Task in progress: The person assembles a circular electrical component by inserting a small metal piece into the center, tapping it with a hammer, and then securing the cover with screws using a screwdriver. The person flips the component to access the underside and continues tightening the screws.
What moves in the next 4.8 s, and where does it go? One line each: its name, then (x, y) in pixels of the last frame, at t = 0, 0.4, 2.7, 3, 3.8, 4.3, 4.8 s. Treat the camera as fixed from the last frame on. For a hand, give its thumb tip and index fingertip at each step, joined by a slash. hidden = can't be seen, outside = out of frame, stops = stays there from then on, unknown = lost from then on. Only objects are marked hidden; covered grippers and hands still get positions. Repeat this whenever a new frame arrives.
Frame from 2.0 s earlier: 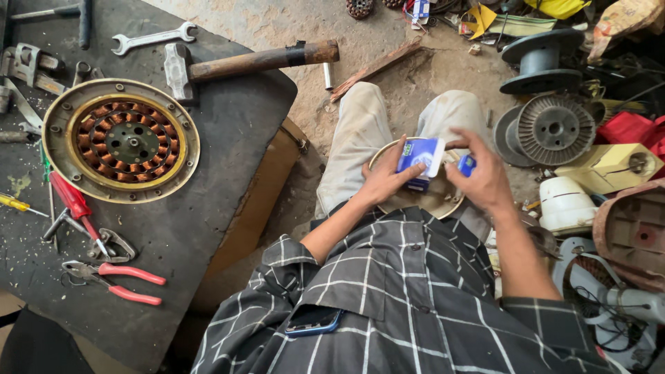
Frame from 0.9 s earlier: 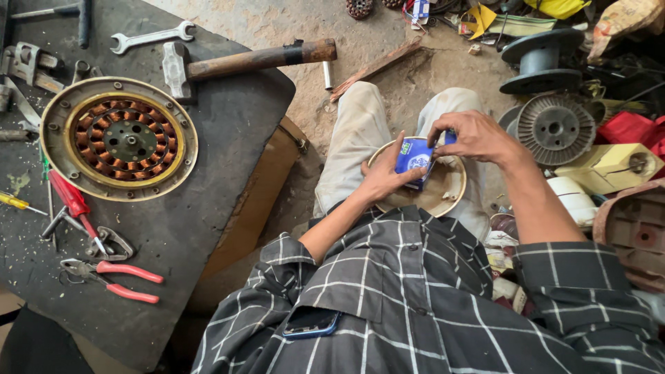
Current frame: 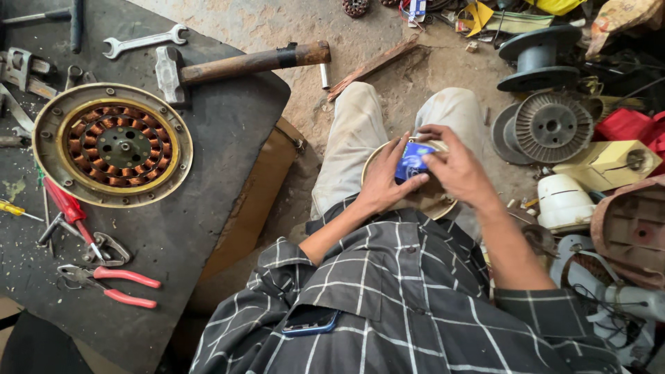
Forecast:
small blue bearing box: hidden hidden (503, 191) (493, 184) (410, 184) (379, 152) (364, 123)
left hand: (424, 179)/(404, 134) (402, 159)/(403, 154) (458, 175)/(447, 183) (465, 184)/(454, 178) (421, 183)/(415, 143) (372, 137)/(388, 117) (375, 139)/(379, 103)
right hand: (428, 156)/(423, 134) (419, 166)/(422, 135) outside (498, 171)/(497, 157) (413, 166)/(408, 160) (396, 180)/(397, 154) (393, 152)/(402, 136)

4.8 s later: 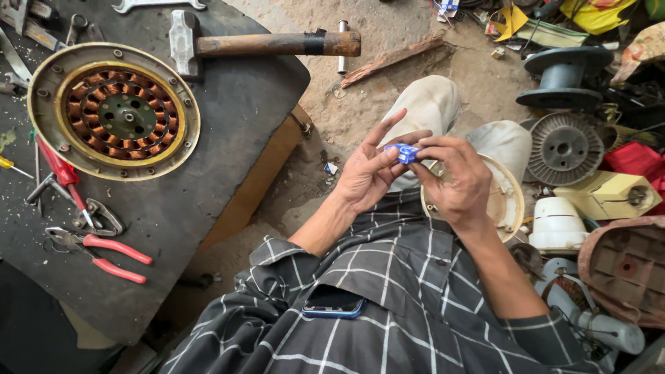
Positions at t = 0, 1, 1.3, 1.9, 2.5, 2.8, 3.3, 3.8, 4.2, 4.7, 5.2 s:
small blue bearing box: (403, 154) (405, 151) (402, 150) (409, 147) (369, 114) stops
small metal ball bearing: hidden hidden hidden (412, 157) (457, 163) (442, 167) (443, 167) (432, 170) (425, 177) (442, 153) (441, 165)
bluish clear plastic wrapper: hidden hidden hidden (412, 157) (457, 160) (440, 165) (442, 164) (432, 168) (427, 175) (444, 149) (441, 162)
left hand: (394, 148)/(402, 109) (395, 144)/(405, 107) (394, 146)/(403, 109) (389, 143)/(398, 119) (455, 163)/(464, 155) (449, 167)/(451, 164) (441, 161)/(439, 160) (435, 151)/(426, 157) (433, 151)/(434, 166) (447, 148)/(449, 138) (441, 169)/(459, 131)
right hand: (410, 164)/(423, 150) (419, 158)/(426, 149) (414, 161)/(423, 146) (420, 166)/(429, 156) (465, 157)/(469, 152) (453, 171)/(455, 151) (448, 169)/(459, 142) (434, 163)/(458, 130) (436, 168)/(449, 168) (457, 156)/(485, 134) (453, 164)/(454, 150)

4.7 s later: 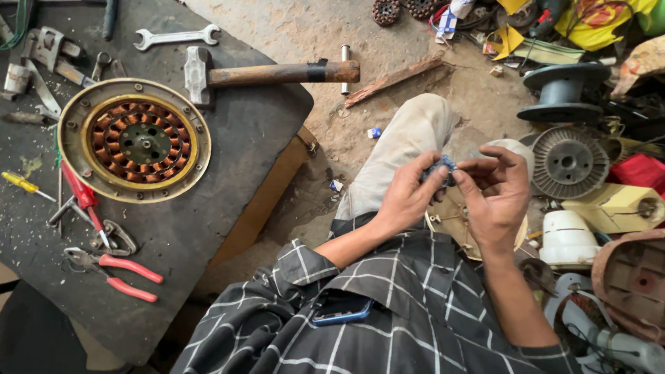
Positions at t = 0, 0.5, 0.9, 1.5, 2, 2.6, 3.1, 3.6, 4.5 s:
small metal ball bearing: (442, 171) (441, 183) (442, 176) (428, 182) (404, 170) (423, 175) (439, 172) (468, 212) (463, 183)
bluish clear plastic wrapper: (443, 167) (441, 180) (442, 172) (429, 178) (404, 175) (423, 172) (414, 164) hidden hidden
round cream motor cover: (476, 212) (476, 212) (476, 212) (476, 212) (476, 212) (476, 212) (476, 212) (471, 212) (465, 182)
left hand: (446, 167)/(447, 156) (441, 187)/(457, 150) (441, 168)/(443, 175) (429, 158)/(423, 177) (401, 137)/(418, 156) (426, 154)/(433, 151) (414, 157)/(417, 132) (426, 197)/(426, 159) (407, 162)/(438, 162)
right hand: (456, 174)/(482, 152) (452, 181)/(452, 168) (449, 176)/(455, 167) (430, 174)/(437, 169) (404, 209)/(404, 198) (424, 184)/(424, 168) (448, 174)/(444, 162) (473, 209)/(479, 201) (507, 176)/(512, 158)

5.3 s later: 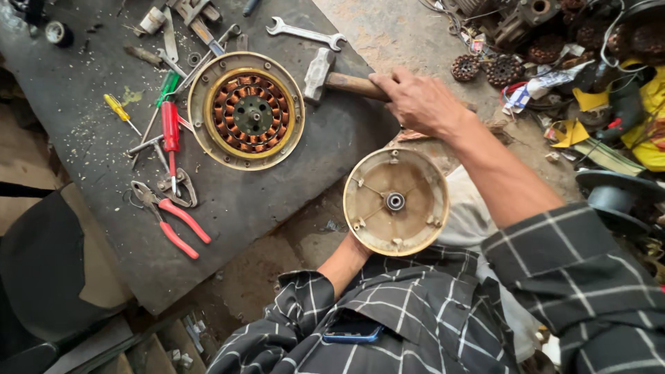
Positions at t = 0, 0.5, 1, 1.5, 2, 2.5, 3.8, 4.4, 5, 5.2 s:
small metal ball bearing: (395, 201) (403, 174) (413, 165) hidden hidden hidden hidden hidden hidden hidden
round cream motor cover: (396, 202) (404, 170) (423, 161) hidden hidden hidden hidden hidden hidden hidden
wooden-handled hammer: (374, 89) (474, 215) (463, 219) (464, 221) (489, 214) (480, 225) (485, 229) (476, 232) (515, 243) (501, 237)
left hand: (364, 181)/(395, 174) (388, 164)/(414, 155) (403, 160)/(425, 150) unknown
right hand: (389, 110)/(377, 76) (476, 228)/(476, 194) (468, 248)/(475, 210) (469, 254)/(478, 214) (491, 242)/(498, 206) (478, 252)/(491, 205) (489, 258)/(504, 211) (482, 265)/(493, 220) (513, 270)/(531, 228) (503, 268)/(517, 226)

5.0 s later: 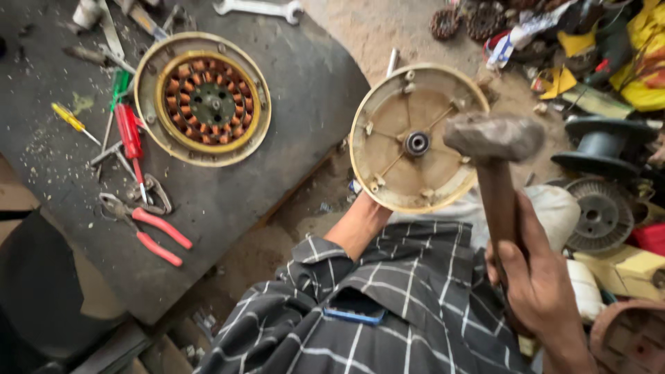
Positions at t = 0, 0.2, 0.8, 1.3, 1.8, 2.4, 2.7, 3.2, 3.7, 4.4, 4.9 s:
wooden-handled hammer: (500, 211) (486, 205) (503, 201) (488, 215) (501, 216) (501, 226) (487, 214) (499, 202) (517, 211) (484, 213) (487, 212)
right hand: (500, 239)/(516, 192) (491, 236)/(502, 192) (506, 234)/(516, 185) (492, 244)/(501, 197) (503, 248)/(517, 198) (489, 248)/(508, 198) (486, 240)/(500, 195) (501, 233)/(510, 184) (512, 244)/(534, 191) (485, 240)/(501, 195) (487, 241)/(504, 196)

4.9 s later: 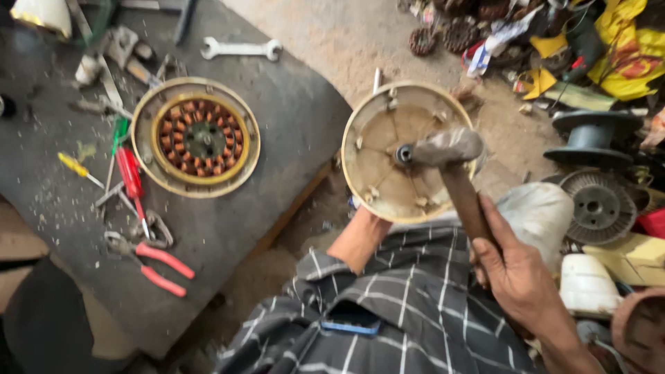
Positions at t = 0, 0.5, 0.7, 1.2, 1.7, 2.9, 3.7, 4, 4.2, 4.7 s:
round cream motor cover: hidden hidden hidden hidden hidden (296, 188) (289, 191) (298, 188) (298, 186) (254, 170)
wooden-handled hammer: (472, 214) (468, 208) (469, 216) (470, 207) (345, 74) (264, 79) stops
right hand: (476, 242)/(487, 197) (473, 239)/(481, 193) (470, 241)/(485, 188) (472, 229)/(476, 185) (369, 102)/(355, 58) (346, 195)/(333, 184) (334, 172)/(332, 149) (340, 152)/(344, 145) (342, 159)/(343, 146) (310, 169)/(304, 147)

